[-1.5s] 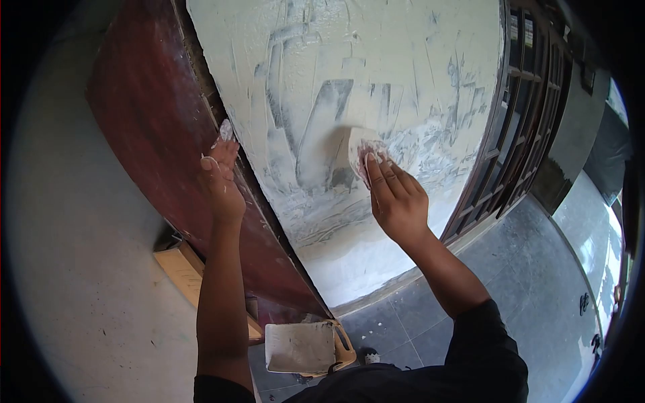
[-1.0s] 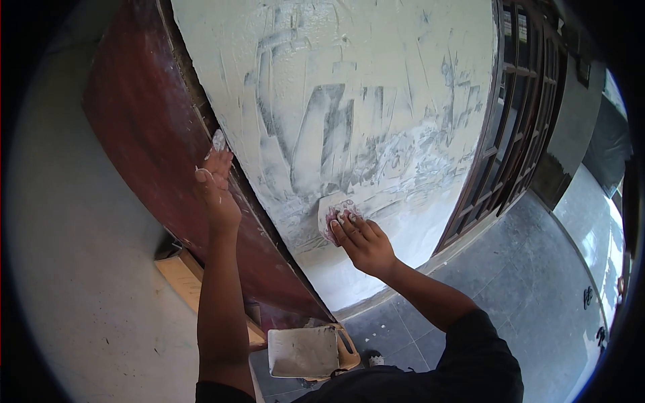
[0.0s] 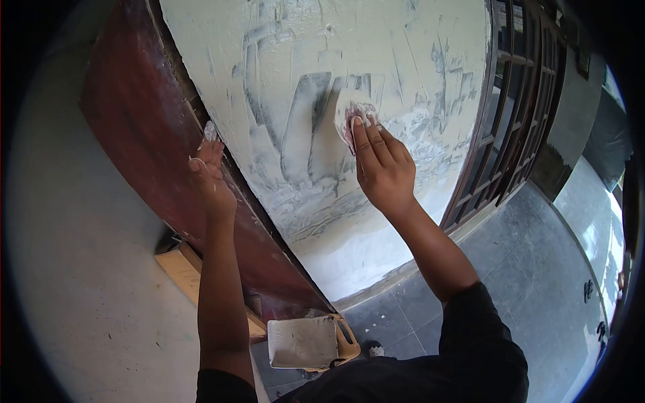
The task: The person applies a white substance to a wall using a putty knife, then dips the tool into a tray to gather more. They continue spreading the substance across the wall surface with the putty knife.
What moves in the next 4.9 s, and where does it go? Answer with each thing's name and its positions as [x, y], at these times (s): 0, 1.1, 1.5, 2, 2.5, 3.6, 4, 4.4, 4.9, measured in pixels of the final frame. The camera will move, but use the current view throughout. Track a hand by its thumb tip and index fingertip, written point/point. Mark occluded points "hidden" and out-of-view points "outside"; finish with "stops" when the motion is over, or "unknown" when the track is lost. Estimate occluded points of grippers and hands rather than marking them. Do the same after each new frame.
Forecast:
red plaster-covered putty knife: [355, 116] [350, 203] [367, 120] [401, 141] [393, 161] [358, 299] [334, 328] [313, 351] [325, 357]
left hand: [186, 163]/[205, 140] [186, 163]/[206, 139] [183, 168]/[205, 140] [189, 164]/[204, 139] [187, 164]/[204, 140] [266, 306]/[272, 284] [252, 351]/[271, 335] [220, 383]/[241, 367] [254, 397]/[274, 389]
right hand: [366, 149]/[359, 121] [360, 222]/[353, 203] [368, 144]/[365, 120] [407, 164]/[406, 140] [401, 181]/[396, 160] [367, 303]/[363, 301] [344, 332]/[340, 332] [322, 359]/[318, 351] [329, 359]/[328, 351]

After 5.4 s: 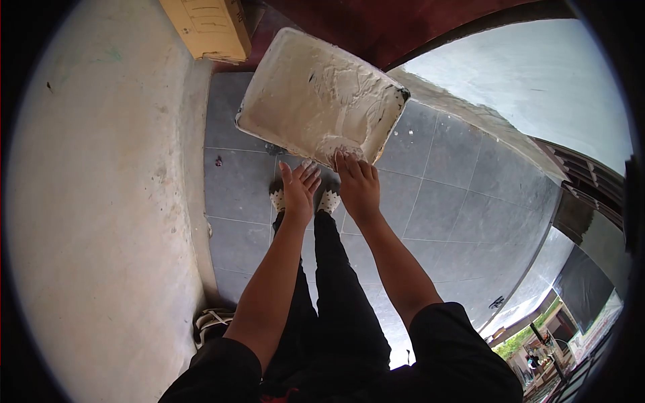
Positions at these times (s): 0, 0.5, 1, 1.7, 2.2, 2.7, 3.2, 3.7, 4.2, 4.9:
red plaster-covered putty knife: [346, 154] [340, 175] [374, 176] [340, 149] [321, 142] [328, 138] [317, 144] [367, 161] [355, 156] [355, 159]
right hand: [344, 175]/[341, 154] [340, 196]/[335, 178] [380, 187]/[375, 168] [344, 154]/[342, 146] [333, 141]/[333, 132] [339, 139]/[341, 129] [326, 141]/[320, 133] [379, 165]/[371, 153] [368, 160]/[365, 150] [367, 161]/[365, 151]

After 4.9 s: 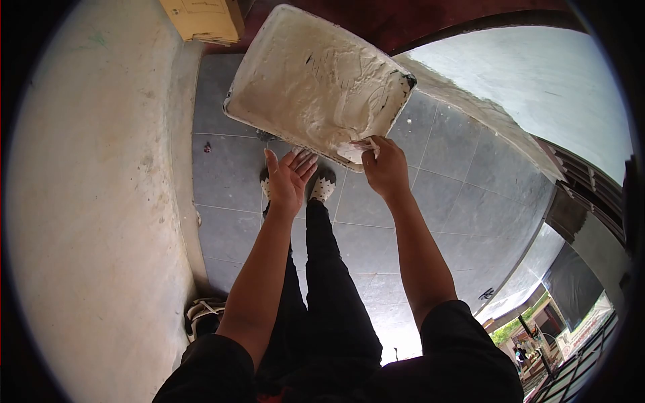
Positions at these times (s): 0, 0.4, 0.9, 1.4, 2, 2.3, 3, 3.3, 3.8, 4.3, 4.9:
red plaster-covered putty knife: [356, 150] [353, 158] [360, 141] [354, 149] [359, 146] [361, 143] [350, 150] [358, 156] [361, 162] [366, 171] [371, 157]
right hand: [369, 153]/[367, 141] [368, 157]/[365, 146] [373, 143]/[375, 129] [366, 150]/[361, 137] [371, 151]/[372, 138] [374, 148]/[376, 132] [366, 150]/[362, 136] [369, 152]/[359, 145] [368, 154]/[362, 156] [374, 169]/[370, 167] [380, 158]/[371, 153]

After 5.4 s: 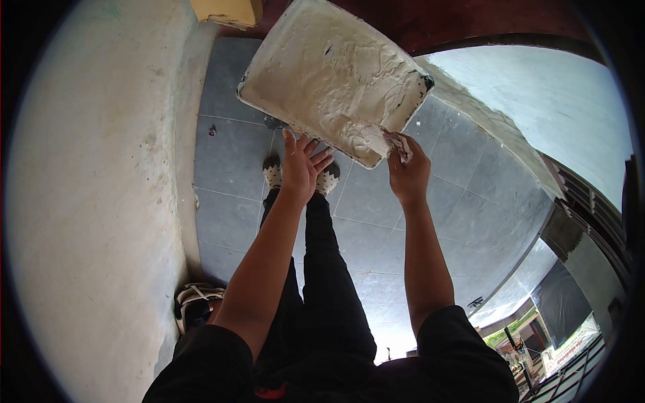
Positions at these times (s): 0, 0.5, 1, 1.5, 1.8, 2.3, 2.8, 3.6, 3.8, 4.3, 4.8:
red plaster-covered putty knife: [385, 142] [361, 149] [356, 139] [365, 123] [396, 143] [554, 239] hidden hidden hidden hidden hidden
left hand: [282, 131]/[311, 131] [288, 134]/[315, 138] [288, 137]/[318, 137] [288, 141]/[317, 141] [270, 177]/[297, 172] [257, 203]/[329, 177] unknown
right hand: [391, 151]/[388, 136] [373, 153]/[370, 141] [368, 137]/[371, 126] [382, 124]/[379, 122] [418, 144]/[409, 141] [546, 268]/[553, 231] unknown

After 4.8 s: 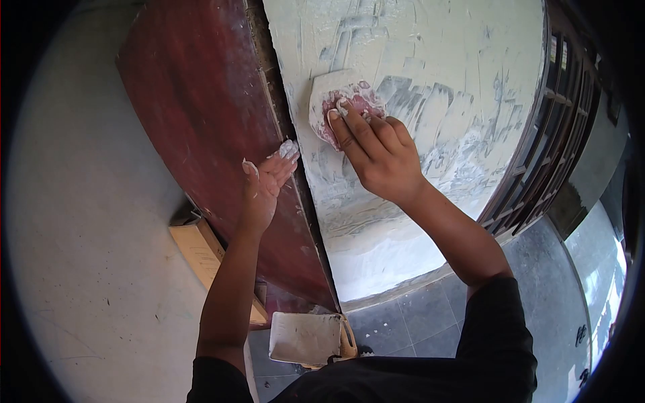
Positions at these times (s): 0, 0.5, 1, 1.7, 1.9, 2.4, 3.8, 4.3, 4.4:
red plaster-covered putty knife: [344, 106] [358, 138] [359, 175] [351, 165] [364, 101] [374, 124] [326, 116] [330, 171] [337, 117]
right hand: [354, 143]/[339, 118] [372, 172]/[357, 150] [368, 202]/[355, 181] [366, 200]/[348, 181] [376, 138]/[360, 113] [389, 162]/[373, 139] [338, 152]/[318, 131] [348, 198]/[325, 186] [356, 154]/[332, 134]

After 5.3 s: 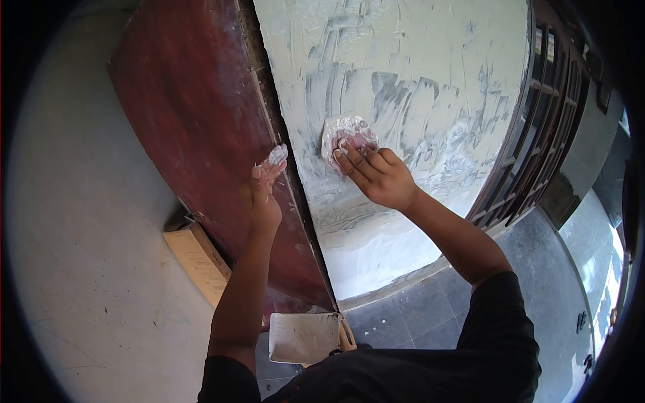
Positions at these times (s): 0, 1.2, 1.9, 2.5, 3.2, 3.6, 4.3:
red plaster-covered putty knife: [349, 141] [377, 137] [365, 211] [348, 192] [362, 203] [378, 74] [362, 198]
left hand: [254, 169]/[275, 157] [270, 170]/[282, 157] [274, 176]/[282, 161] [280, 176]/[285, 161] [277, 175]/[283, 161] [278, 175]/[282, 161] [283, 189]/[285, 170]
right hand: [359, 169]/[342, 153] [392, 168]/[377, 144] [374, 229]/[363, 215] [355, 216]/[343, 199] [368, 225]/[358, 206] [397, 109]/[388, 73] [377, 220]/[368, 195]

